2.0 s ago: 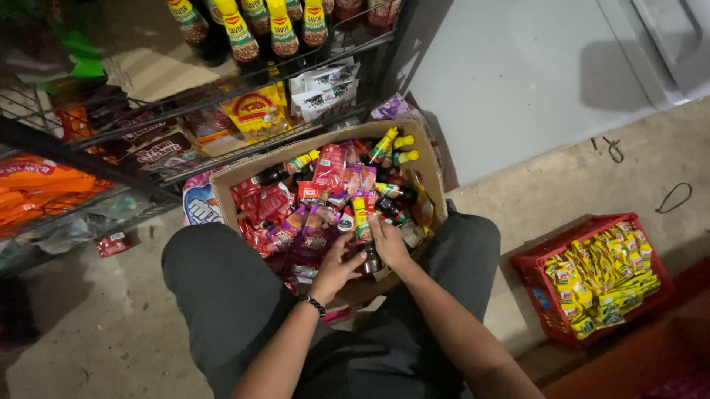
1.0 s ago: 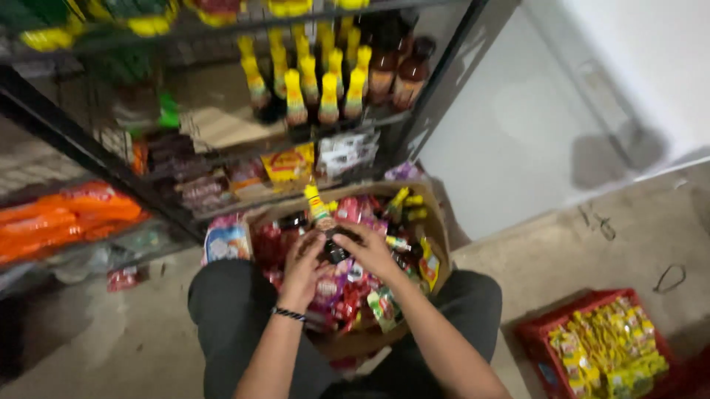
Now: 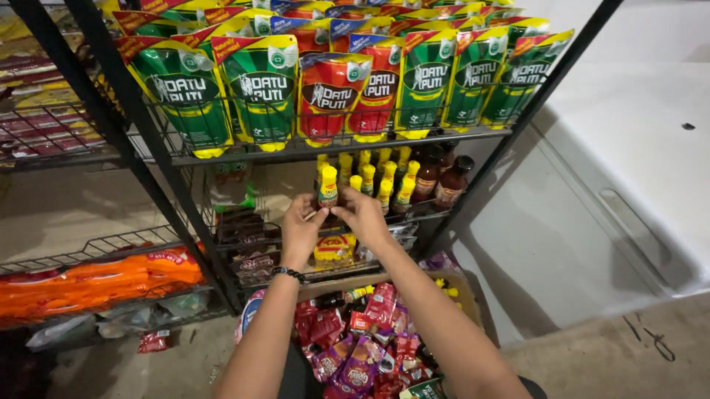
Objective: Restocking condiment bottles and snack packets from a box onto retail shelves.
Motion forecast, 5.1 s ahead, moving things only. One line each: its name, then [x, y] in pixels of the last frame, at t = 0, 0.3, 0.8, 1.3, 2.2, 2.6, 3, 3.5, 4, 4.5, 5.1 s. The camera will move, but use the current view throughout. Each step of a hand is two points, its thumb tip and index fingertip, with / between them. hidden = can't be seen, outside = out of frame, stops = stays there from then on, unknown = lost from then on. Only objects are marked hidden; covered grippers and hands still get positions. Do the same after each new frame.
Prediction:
yellow-capped Maggi Savor bottle: [328, 191] [331, 194] [332, 200] [333, 198] [364, 204] stops
yellow-capped Maggi Savor bottle: [426, 345] [426, 345] [426, 345] [426, 345] [426, 345] [426, 345] [426, 345] [426, 345] [426, 345] [422, 323] [408, 340]
left hand: [326, 209]/[313, 198] [329, 211]/[318, 200] [327, 216]/[321, 204] [328, 215]/[322, 202] outside/[380, 394] outside/[375, 391] outside/[379, 387] [415, 363]/[413, 364] [418, 344]/[414, 335] [421, 332]/[411, 321] [405, 331]/[399, 337]
right hand: [334, 208]/[337, 188] [334, 212]/[340, 194] [339, 216]/[342, 203] [343, 214]/[347, 196] outside outside/[398, 394] [406, 398]/[396, 381] [455, 341]/[449, 335] [436, 342]/[436, 339] [433, 336]/[436, 325] [416, 353]/[414, 331]

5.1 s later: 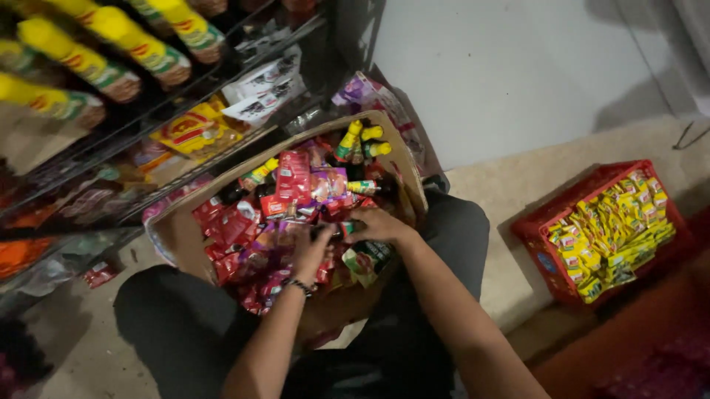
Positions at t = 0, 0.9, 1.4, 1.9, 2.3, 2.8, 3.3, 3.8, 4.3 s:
yellow-capped Maggi Savor bottle: [342, 231] [352, 257] [352, 262] [355, 275] [354, 281] [339, 260] [331, 263] [313, 249] [234, 226]
left hand: [332, 226]/[331, 230] [329, 270]/[345, 273] [345, 276]/[345, 267] [348, 280]/[346, 273] [346, 279]/[351, 277] [337, 269]/[327, 262] [334, 273]/[326, 267] [316, 263]/[304, 251] [238, 241]/[224, 230]
right hand: [351, 244]/[348, 218] [341, 281]/[343, 250] [347, 263]/[351, 255] [356, 257]/[364, 264] [356, 258]/[361, 273] [350, 266]/[352, 258] [341, 276]/[342, 263] [325, 264]/[327, 247] [252, 239]/[252, 209]

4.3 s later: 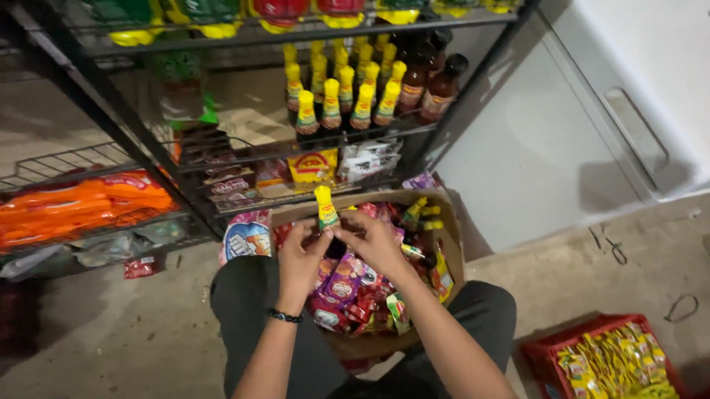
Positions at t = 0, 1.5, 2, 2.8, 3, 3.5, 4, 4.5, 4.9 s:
yellow-capped Maggi Savor bottle: [330, 221] [259, 110] [265, 103] [266, 95] [262, 89] [255, 78] [255, 78] hidden hidden
left hand: [329, 233]/[316, 224] [249, 129]/[241, 108] [255, 125]/[254, 131] [271, 112]/[258, 127] [260, 114]/[257, 121] [334, 265]/[330, 251] [376, 317]/[370, 303] [380, 281]/[375, 285] [396, 264]/[394, 260]
right hand: [338, 234]/[341, 214] [273, 134]/[268, 91] [278, 135]/[277, 131] [259, 137]/[269, 121] [259, 137]/[261, 110] [334, 301]/[336, 294] [392, 303]/[390, 295] [421, 264]/[415, 257] [423, 251]/[425, 234]

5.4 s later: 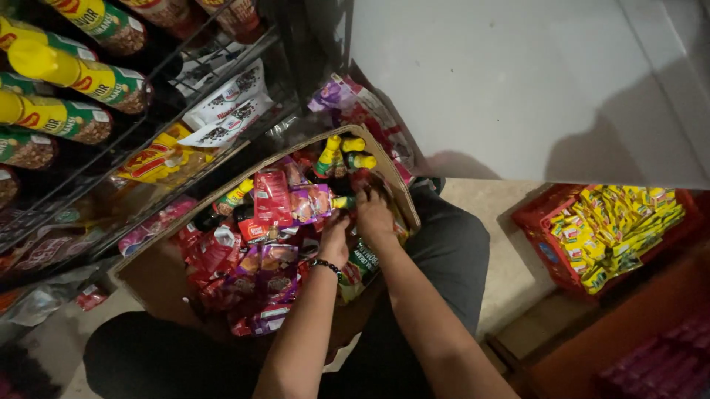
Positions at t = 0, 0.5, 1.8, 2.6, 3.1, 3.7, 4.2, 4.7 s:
yellow-capped Maggi Savor bottle: [348, 202] [343, 214] [291, 279] [290, 278] [288, 276] [285, 278] stops
left hand: [347, 218]/[340, 208] [345, 233]/[336, 216] [281, 307]/[280, 290] [276, 306]/[273, 286] [272, 306]/[271, 287] [269, 302]/[271, 288] [267, 302]/[276, 295] [268, 300]/[277, 293]
right hand: [363, 214]/[363, 191] [357, 225]/[359, 206] [295, 303]/[292, 286] [297, 300]/[291, 280] [295, 296]/[291, 276] [290, 294]/[288, 282] [288, 292]/[289, 287] [291, 290]/[292, 290]

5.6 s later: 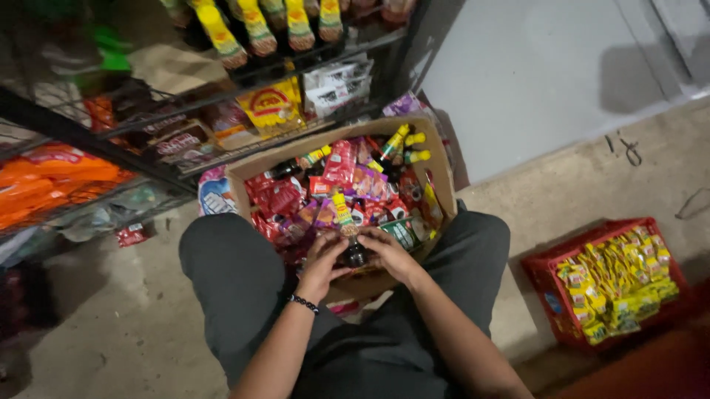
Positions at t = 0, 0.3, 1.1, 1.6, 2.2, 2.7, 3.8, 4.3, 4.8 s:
yellow-capped Maggi Savor bottle: [347, 227] [335, 219] [194, 113] [152, 47] [175, 40] [182, 38] [177, 26] [171, 19] [190, 15]
left hand: [343, 243]/[339, 235] [334, 235]/[332, 229] [218, 140]/[209, 127] [182, 75]/[156, 57] [195, 64]/[178, 51] [196, 65]/[191, 53] [193, 53]/[193, 52] [196, 61]/[194, 49] [322, 204]/[319, 194]
right hand: [363, 238]/[356, 232] [352, 231]/[350, 228] [231, 137]/[239, 111] [189, 72]/[192, 40] [208, 67]/[205, 33] [212, 76]/[205, 30] [206, 86]/[210, 28] [215, 100]/[200, 40] [342, 231]/[343, 226]

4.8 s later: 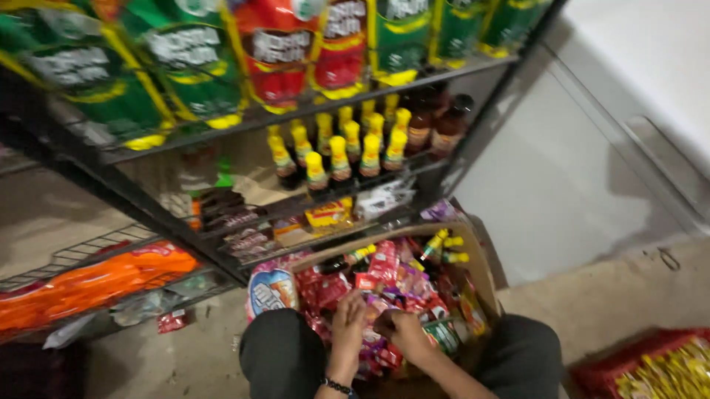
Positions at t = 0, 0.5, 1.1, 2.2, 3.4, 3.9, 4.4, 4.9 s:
yellow-capped Maggi Savor bottle: [432, 246] [432, 246] [432, 246] [430, 252] [400, 300] [391, 340] [390, 357] [389, 345]
left hand: [362, 301]/[358, 291] [409, 361]/[405, 360] [405, 327]/[402, 325] [426, 267]/[418, 251] [401, 303]/[393, 294] [388, 344]/[379, 338] [393, 355]/[382, 355] [390, 354]/[379, 350]
right hand: [377, 329]/[378, 324] [426, 338]/[428, 337] [435, 295]/[438, 290] [432, 275]/[431, 263] [411, 319]/[415, 301] [402, 356]/[400, 337] [405, 351]/[397, 369] [405, 357]/[393, 350]

